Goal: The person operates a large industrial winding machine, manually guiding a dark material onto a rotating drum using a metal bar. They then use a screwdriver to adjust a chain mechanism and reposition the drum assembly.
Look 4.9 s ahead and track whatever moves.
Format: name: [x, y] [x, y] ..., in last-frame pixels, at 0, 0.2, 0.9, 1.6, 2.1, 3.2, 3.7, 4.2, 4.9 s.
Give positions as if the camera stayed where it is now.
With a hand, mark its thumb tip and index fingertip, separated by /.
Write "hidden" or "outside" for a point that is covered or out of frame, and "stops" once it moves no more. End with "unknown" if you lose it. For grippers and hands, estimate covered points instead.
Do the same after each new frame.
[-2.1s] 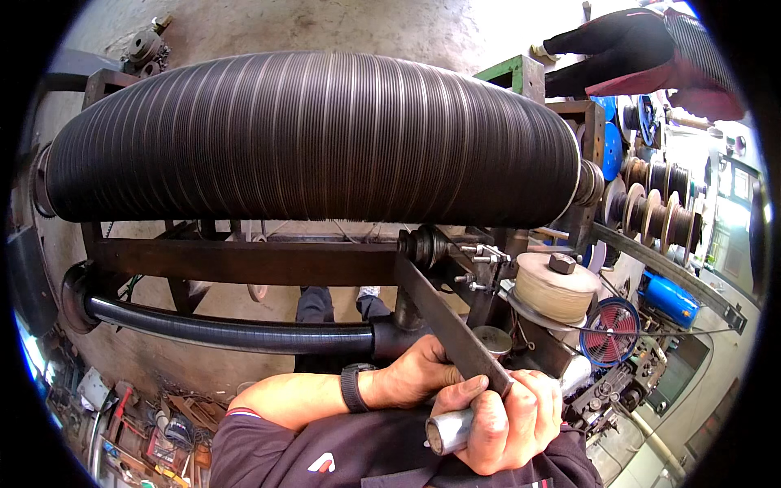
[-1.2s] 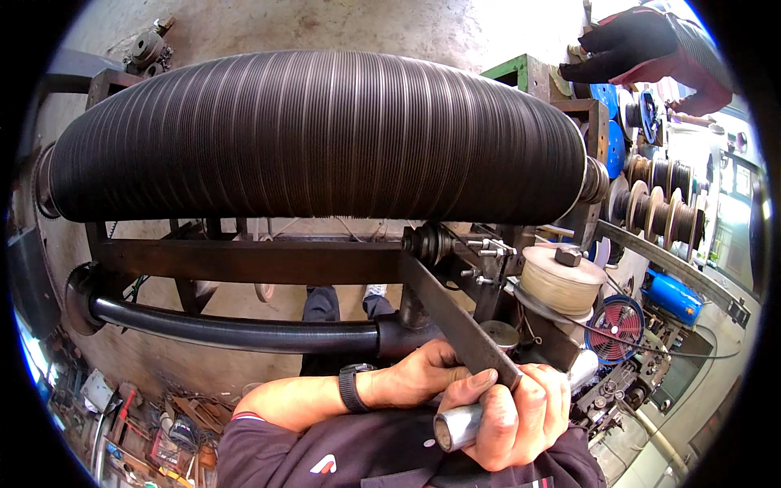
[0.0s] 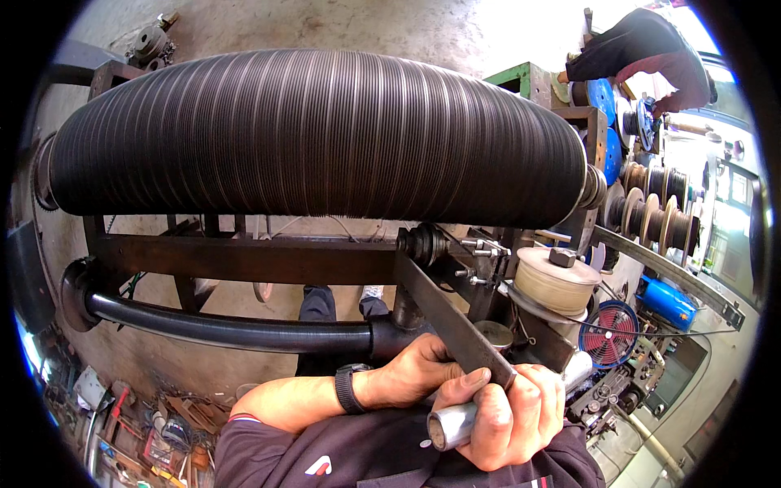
flat metal guide bar with pipe handle: [449, 320] [447, 320] [437, 319] [432, 321] [429, 323] [414, 326] [408, 324] [395, 324] [391, 325]
left hand: [473, 374]/[492, 366] [470, 372]/[492, 365] [467, 375]/[484, 371] [463, 380]/[479, 375] [457, 384]/[474, 378] [444, 383]/[462, 382] [441, 382]/[462, 376] [429, 378]/[453, 373] [422, 386]/[443, 381]
right hand: [491, 366]/[495, 382] [487, 367]/[493, 384] [478, 370]/[484, 384] [471, 372]/[477, 391] [466, 375]/[470, 394] [449, 380]/[453, 404] [443, 378]/[451, 397] [423, 375]/[435, 393] [416, 382]/[424, 403]

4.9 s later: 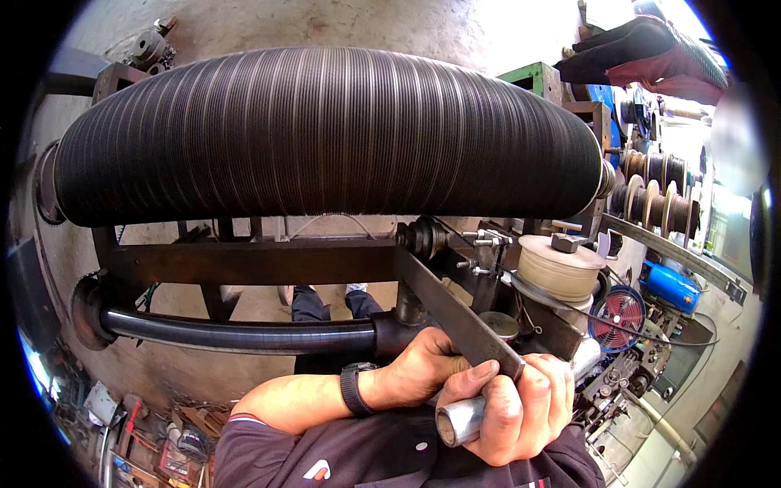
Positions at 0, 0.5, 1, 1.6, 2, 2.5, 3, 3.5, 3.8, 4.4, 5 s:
flat metal guide bar with pipe handle: [454, 314] [449, 314] [441, 316] [437, 317] [431, 317] [426, 318] [419, 319] [411, 321] [405, 320] [400, 321] [393, 322]
left hand: [481, 368]/[494, 363] [476, 369]/[492, 366] [469, 371]/[490, 363] [468, 374]/[485, 367] [462, 374]/[484, 366] [459, 378]/[477, 371] [454, 378]/[472, 371] [446, 383]/[464, 373] [441, 380]/[463, 374] [435, 382]/[458, 375] [431, 385]/[456, 374]
right hand: [498, 358]/[504, 377] [494, 362]/[500, 380] [483, 365]/[490, 384] [479, 369]/[483, 388] [469, 372]/[478, 390] [463, 373]/[472, 389] [451, 375]/[463, 391] [439, 378]/[453, 395] [434, 379]/[448, 394] [427, 382]/[441, 397] [418, 384]/[432, 406]

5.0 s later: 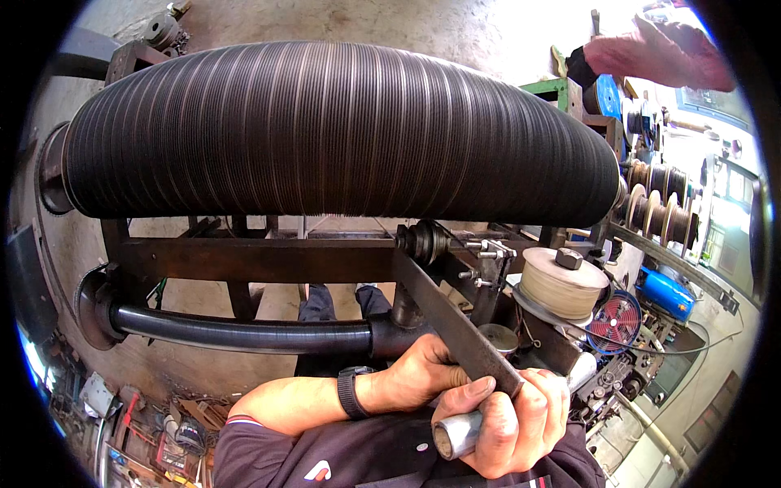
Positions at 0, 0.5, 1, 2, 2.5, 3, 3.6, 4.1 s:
flat metal guide bar with pipe handle: [451, 322] [446, 323] [441, 324] [429, 326] [422, 327] [418, 328] [406, 328] [394, 330]
left hand: [478, 378]/[497, 368] [475, 380]/[495, 370] [474, 380]/[488, 375] [460, 384]/[480, 373] [458, 385]/[475, 379] [449, 390]/[470, 380] [444, 386]/[460, 383] [427, 390]/[450, 381]
right hand: [492, 376]/[500, 395] [491, 377]/[497, 396] [485, 380]/[491, 399] [467, 386]/[475, 406] [459, 389]/[466, 409] [455, 391]/[459, 410] [443, 392]/[448, 410] [420, 396]/[432, 413]

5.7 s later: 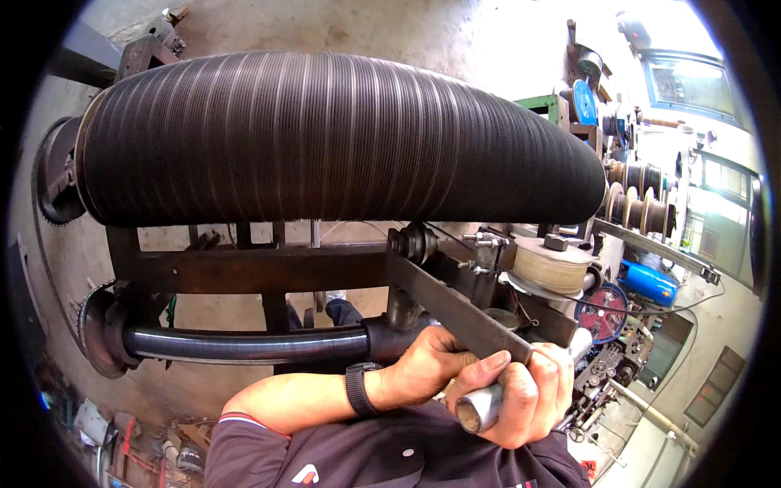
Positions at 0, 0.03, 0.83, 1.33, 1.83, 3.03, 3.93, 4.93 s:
flat metal guide bar with pipe handle: [455, 307] [454, 307] [447, 310] [445, 311] [443, 312] [424, 315] [415, 318] [403, 317]
left hand: [488, 362]/[504, 351] [488, 363]/[504, 351] [483, 365]/[495, 359] [479, 367]/[490, 363] [471, 366]/[480, 369] [461, 376]/[476, 368] [453, 378]/[469, 372] [442, 379]/[463, 372]
right hand: [506, 351]/[516, 362] [506, 351]/[516, 362] [501, 356]/[510, 365] [497, 360]/[507, 367] [490, 358]/[500, 375] [475, 367]/[485, 381] [464, 373]/[473, 385] [449, 375]/[460, 391]

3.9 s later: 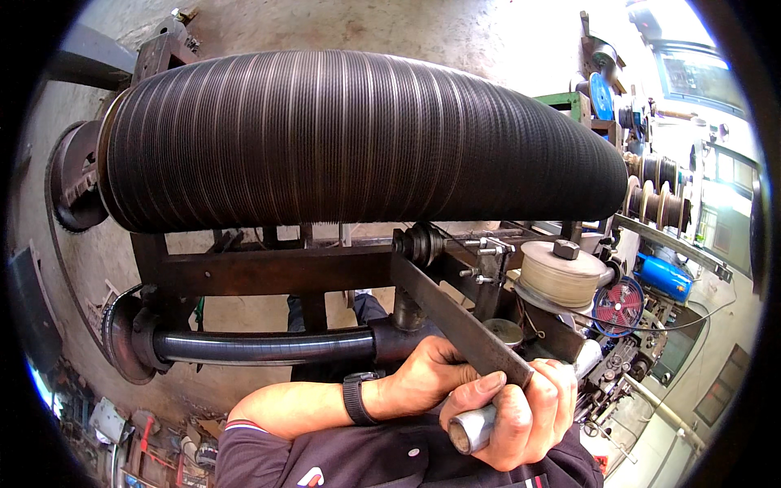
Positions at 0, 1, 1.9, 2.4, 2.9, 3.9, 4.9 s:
flat metal guide bar with pipe handle: [455, 321] [445, 321] [436, 323] [430, 325] [423, 324] [397, 327] [396, 331]
left hand: [487, 374]/[501, 369] [478, 376]/[496, 369] [475, 381]/[488, 375] [468, 382]/[483, 376] [462, 387]/[480, 375] unknown
right hand: [506, 372]/[512, 383] [493, 376]/[502, 389] [479, 384]/[491, 396] [472, 387]/[485, 400] [463, 389]/[478, 402] [445, 395]/[464, 408] [430, 402]/[447, 415]

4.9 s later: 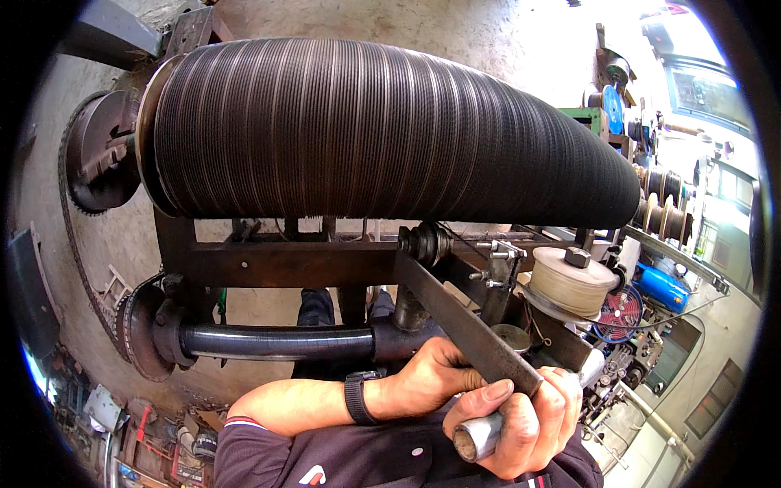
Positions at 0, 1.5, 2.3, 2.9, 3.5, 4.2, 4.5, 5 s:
flat metal guide bar with pipe handle: [463, 323] [444, 325] [434, 328] [428, 330] [412, 335] [405, 335] [399, 336] [393, 337]
left hand: [494, 379]/[507, 372] [478, 388]/[496, 373] [472, 387]/[488, 380] [463, 383]/[483, 372] [450, 384]/[472, 371] [443, 395]/[464, 384] [439, 398]/[459, 387] [434, 399]/[455, 387]
right hand: [509, 382]/[522, 392] [487, 390]/[502, 401] [475, 395]/[491, 406] [471, 390]/[482, 398] [448, 395]/[461, 401] [437, 406]/[453, 415] [429, 408]/[447, 420] [422, 411]/[438, 422]

